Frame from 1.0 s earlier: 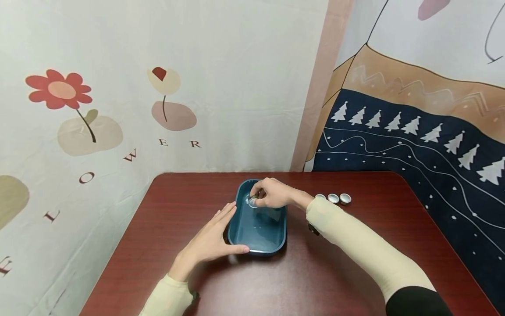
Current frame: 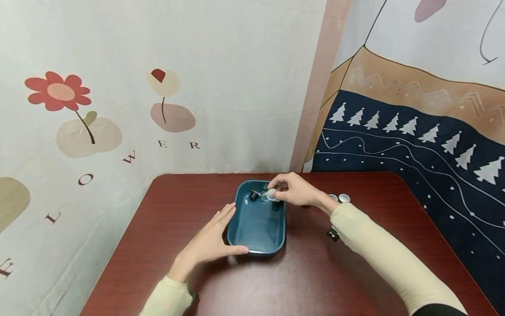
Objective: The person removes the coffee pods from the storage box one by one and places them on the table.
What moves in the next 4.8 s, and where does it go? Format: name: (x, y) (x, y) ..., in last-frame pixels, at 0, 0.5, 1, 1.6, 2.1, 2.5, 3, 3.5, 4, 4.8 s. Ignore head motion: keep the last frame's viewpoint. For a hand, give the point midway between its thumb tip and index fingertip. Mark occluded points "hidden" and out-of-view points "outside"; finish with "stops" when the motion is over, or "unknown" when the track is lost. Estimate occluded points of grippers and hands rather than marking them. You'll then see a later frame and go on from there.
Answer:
coffee pod with silver lid: (272, 194) (285, 191) (300, 188) (310, 188) (323, 188) (338, 187) (354, 187) (361, 188) (360, 193) (359, 203)
right hand: (262, 193) (276, 190) (290, 187) (300, 187) (313, 189) (328, 188) (344, 189) (351, 189) (350, 194) (348, 204)

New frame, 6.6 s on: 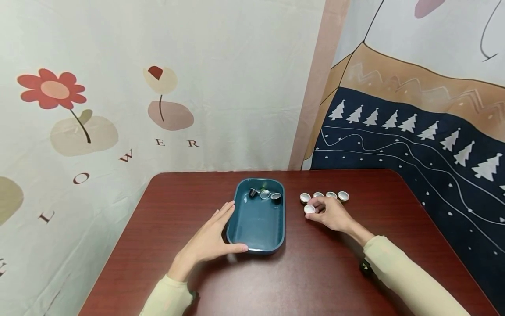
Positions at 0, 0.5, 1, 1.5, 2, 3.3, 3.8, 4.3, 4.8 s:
right hand: (300, 212) (301, 212) (302, 211) (307, 206) (299, 196) (267, 187) (255, 187) (247, 189) (245, 192)

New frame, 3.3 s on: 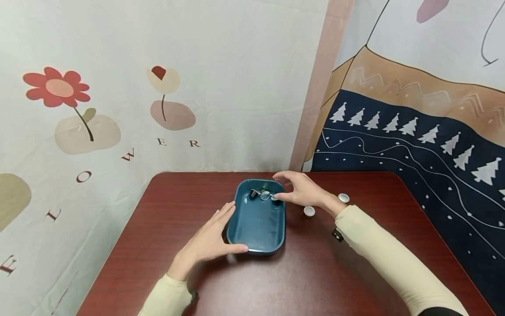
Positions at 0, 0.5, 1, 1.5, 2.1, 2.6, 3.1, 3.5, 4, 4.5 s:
coffee pod with silver lid: (254, 194) (254, 194) (254, 194) (254, 194) (253, 194) (255, 198) (255, 200) (257, 196) (261, 192) (267, 190)
right hand: (268, 187) (256, 187) (248, 190) (245, 193) (242, 197) (245, 200) (247, 203) (248, 201) (251, 197) (255, 196)

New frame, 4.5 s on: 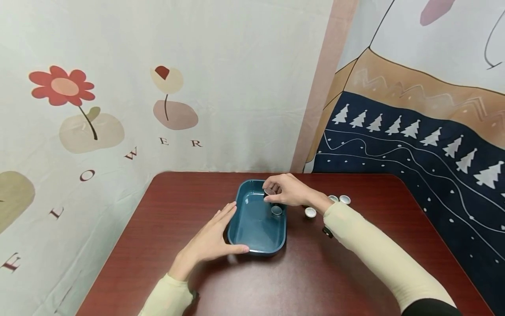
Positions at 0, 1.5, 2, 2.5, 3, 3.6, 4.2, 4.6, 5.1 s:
coffee pod with silver lid: (269, 190) (307, 191) (320, 196) (330, 203) (330, 210) (327, 215) stops
right hand: (257, 196) (297, 195) (310, 199) (320, 206) (320, 213) (317, 218) (315, 214) stops

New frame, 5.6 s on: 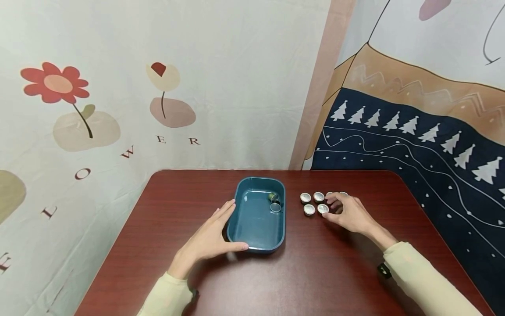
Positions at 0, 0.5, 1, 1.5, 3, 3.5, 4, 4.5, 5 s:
right hand: (318, 207) (314, 197) (299, 191) (279, 189) (261, 207) (264, 210) (265, 212) (263, 212) (261, 206)

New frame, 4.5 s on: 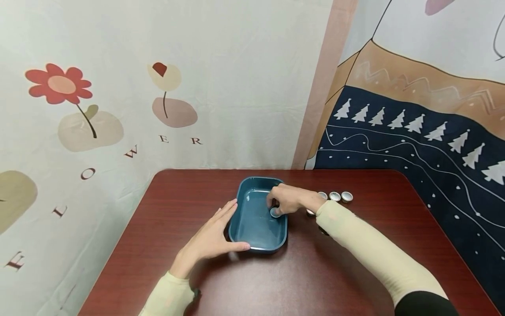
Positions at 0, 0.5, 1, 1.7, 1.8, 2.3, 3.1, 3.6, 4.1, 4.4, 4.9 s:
coffee pod with silver lid: (275, 212) (273, 205) (276, 199) (277, 194) (278, 195) (282, 194) (310, 198) (326, 202) (339, 206) stops
right hand: (265, 212) (263, 205) (266, 199) (269, 198) (269, 198) (274, 198) (301, 201) (317, 204) (330, 207) (331, 207) (334, 208)

